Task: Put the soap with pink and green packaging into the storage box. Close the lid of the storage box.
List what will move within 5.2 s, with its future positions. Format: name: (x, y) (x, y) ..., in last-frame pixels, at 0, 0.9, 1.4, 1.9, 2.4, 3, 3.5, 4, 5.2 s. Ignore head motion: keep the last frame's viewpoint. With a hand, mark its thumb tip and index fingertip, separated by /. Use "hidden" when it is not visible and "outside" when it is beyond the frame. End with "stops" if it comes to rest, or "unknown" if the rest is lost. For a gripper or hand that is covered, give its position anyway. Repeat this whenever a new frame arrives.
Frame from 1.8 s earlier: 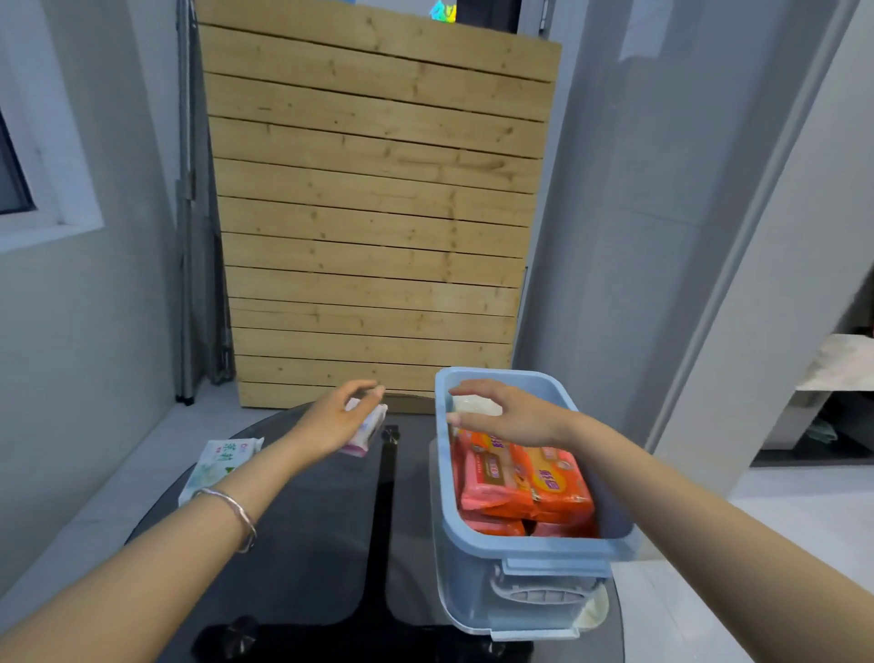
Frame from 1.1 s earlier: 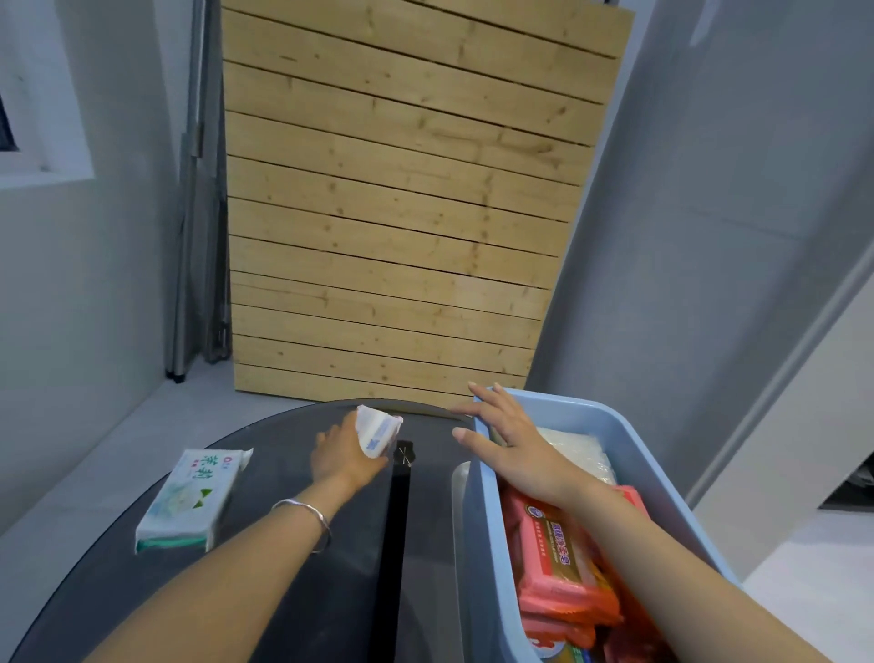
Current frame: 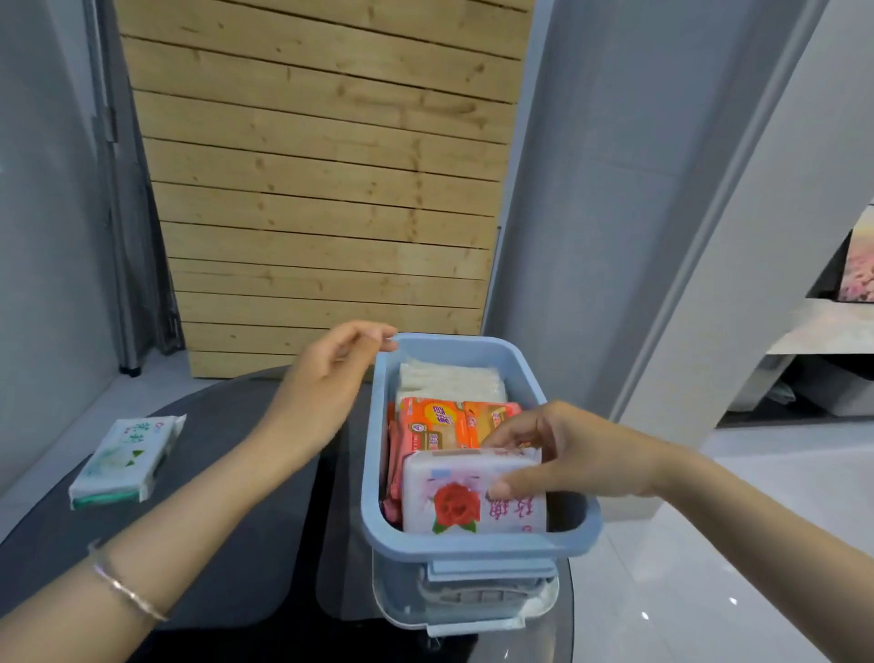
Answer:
pink rose-print soap pack: (472, 493) (473, 518) stops
green and white soap pack: (127, 459) (127, 459) (138, 447) (208, 392) (464, 351) (456, 374) stops
blue plastic storage box: (471, 492) (471, 492) (471, 492) (471, 492) (471, 492) (475, 469) (474, 467) (384, 460) outside
left hand: (379, 327)/(405, 333) (253, 377)/(258, 371) (164, 461)/(104, 434) (234, 398)/(199, 352) (454, 380)/(465, 310) (439, 366)/(409, 310) (403, 363)/(420, 374) (320, 331)/(340, 361) (152, 388)/(202, 358)
right hand: (490, 486)/(476, 464) (379, 372)/(372, 358) (328, 410)/(330, 371) (359, 378)/(358, 347) (509, 376)/(512, 354) (512, 382)/(504, 364) (520, 397)/(494, 402) (456, 378)/(431, 384) (441, 566)/(442, 524)

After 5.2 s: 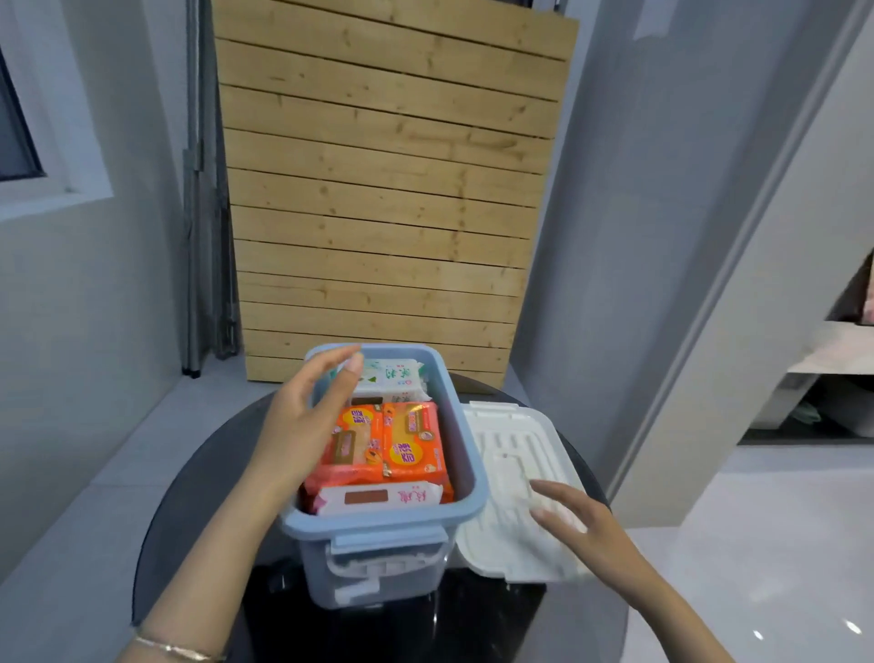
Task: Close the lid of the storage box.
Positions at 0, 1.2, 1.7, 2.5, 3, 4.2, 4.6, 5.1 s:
blue plastic storage box: (382, 478) (382, 478) (382, 478) (413, 580) (449, 504) (423, 485) (422, 483) (422, 460)
white box lid with grey handle: (516, 489) (508, 315) (379, 407) (405, 426) (451, 405) (420, 400) stops
left hand: (358, 360)/(371, 344) (453, 336)/(453, 337) (304, 393)/(315, 388) (333, 421)/(350, 426) (423, 420)/(406, 433) (313, 408)/(302, 399) (301, 400)/(303, 373) (415, 437)/(388, 372)
right hand: (531, 513)/(523, 487) (627, 359)/(588, 340) (459, 438)/(447, 421) (509, 448)/(483, 449) (532, 447)/(568, 430) (527, 396)/(513, 383) (520, 396)/(518, 374) (465, 444)/(474, 388)

